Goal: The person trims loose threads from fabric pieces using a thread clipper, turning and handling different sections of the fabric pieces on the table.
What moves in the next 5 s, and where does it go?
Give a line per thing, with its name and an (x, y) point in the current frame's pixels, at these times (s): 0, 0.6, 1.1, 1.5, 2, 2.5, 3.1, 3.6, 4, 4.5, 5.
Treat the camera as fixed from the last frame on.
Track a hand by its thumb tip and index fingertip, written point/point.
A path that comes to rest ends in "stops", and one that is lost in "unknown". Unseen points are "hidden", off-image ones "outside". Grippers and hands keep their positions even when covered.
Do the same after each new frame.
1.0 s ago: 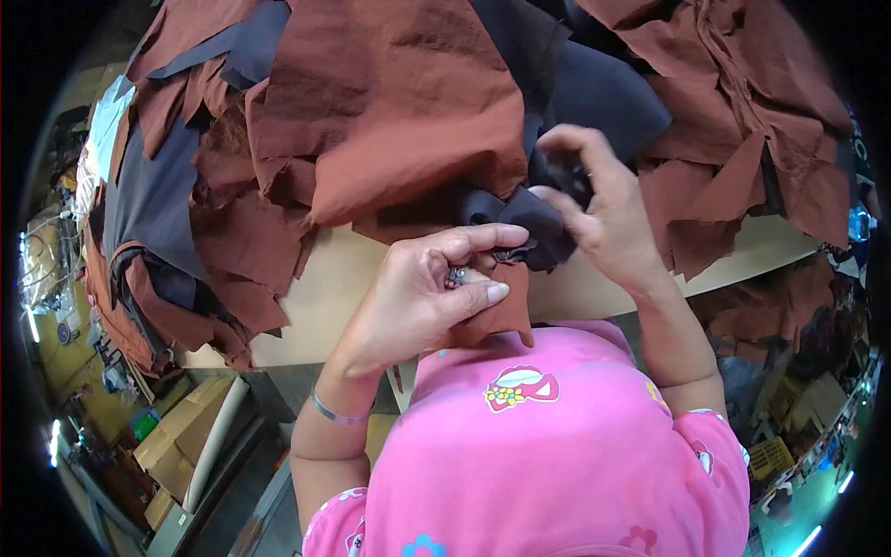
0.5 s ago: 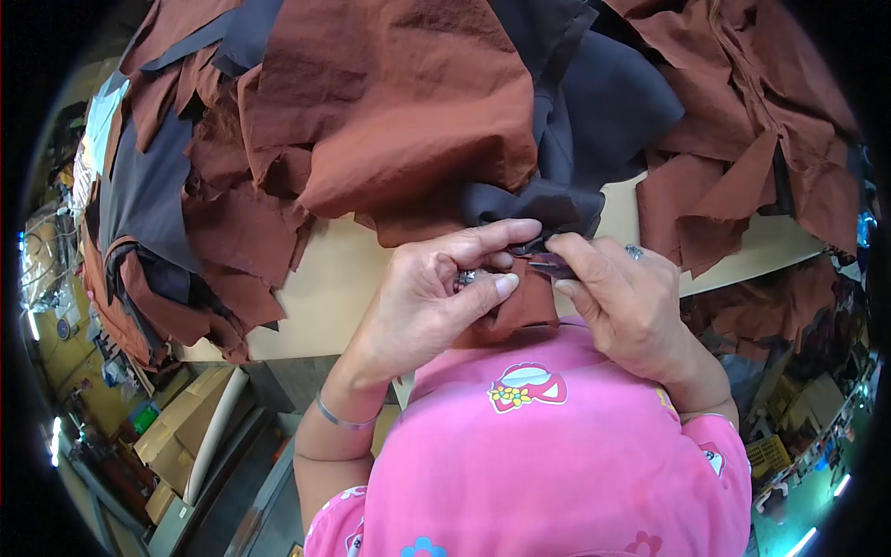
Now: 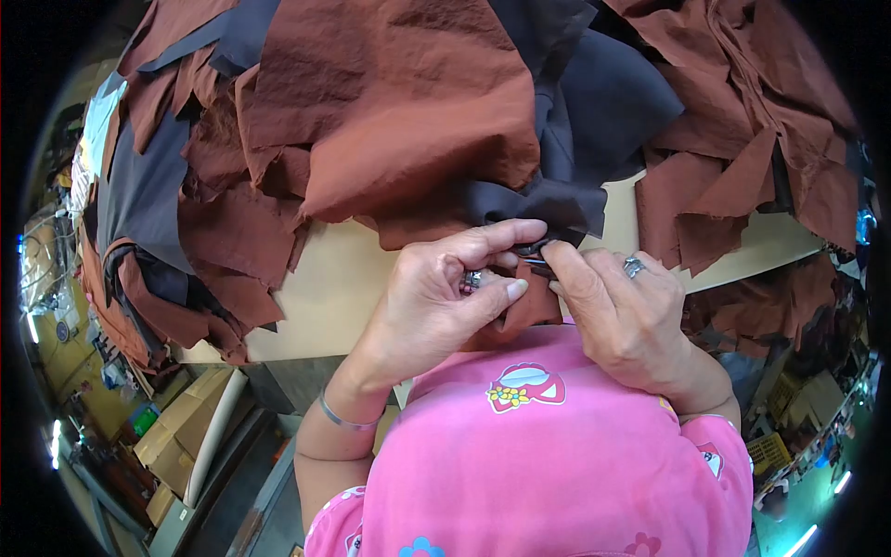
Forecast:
thread clipper: (540, 263) (536, 264) (537, 262) (562, 258) (580, 234) (570, 229) (551, 300) (530, 273) (520, 263) stops
left hand: (517, 291)/(529, 230) (520, 295)/(530, 234) (524, 296)/(532, 231) (523, 304)/(524, 233) (477, 276)/(468, 230) (488, 276)/(471, 245) (491, 278)/(490, 264) (493, 279)/(492, 265) (494, 280)/(490, 265) (500, 286)/(494, 269) (499, 285)/(495, 270)
right hand: (576, 282)/(561, 245) (576, 289)/(556, 245) (575, 289)/(556, 244) (564, 278)/(562, 235) (541, 254)/(547, 186) (548, 247)/(540, 186) (567, 329)/(556, 256) (571, 292)/(541, 242) stops

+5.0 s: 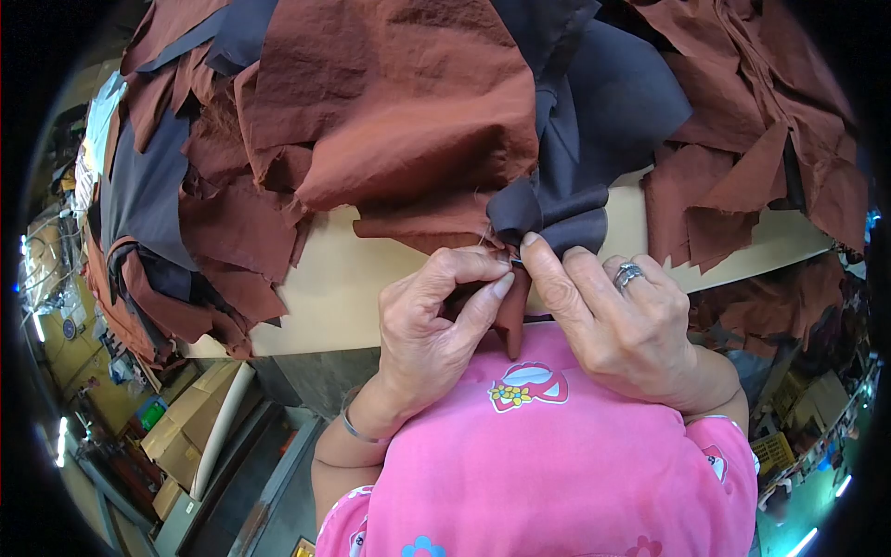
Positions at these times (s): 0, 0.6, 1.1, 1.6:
thread clipper: (518, 260) (554, 255) (460, 238) hidden
rust-brown and navy fabric piece: (457, 134) (452, 127) (434, 101) (458, 89)
left hand: (500, 283)/(496, 266) (485, 283)/(472, 269) (559, 286)/(576, 261) (565, 278)/(570, 257)
right hand: (581, 289)/(542, 239) (574, 274)/(559, 221) (496, 248)/(445, 173) (619, 104)/(607, 65)

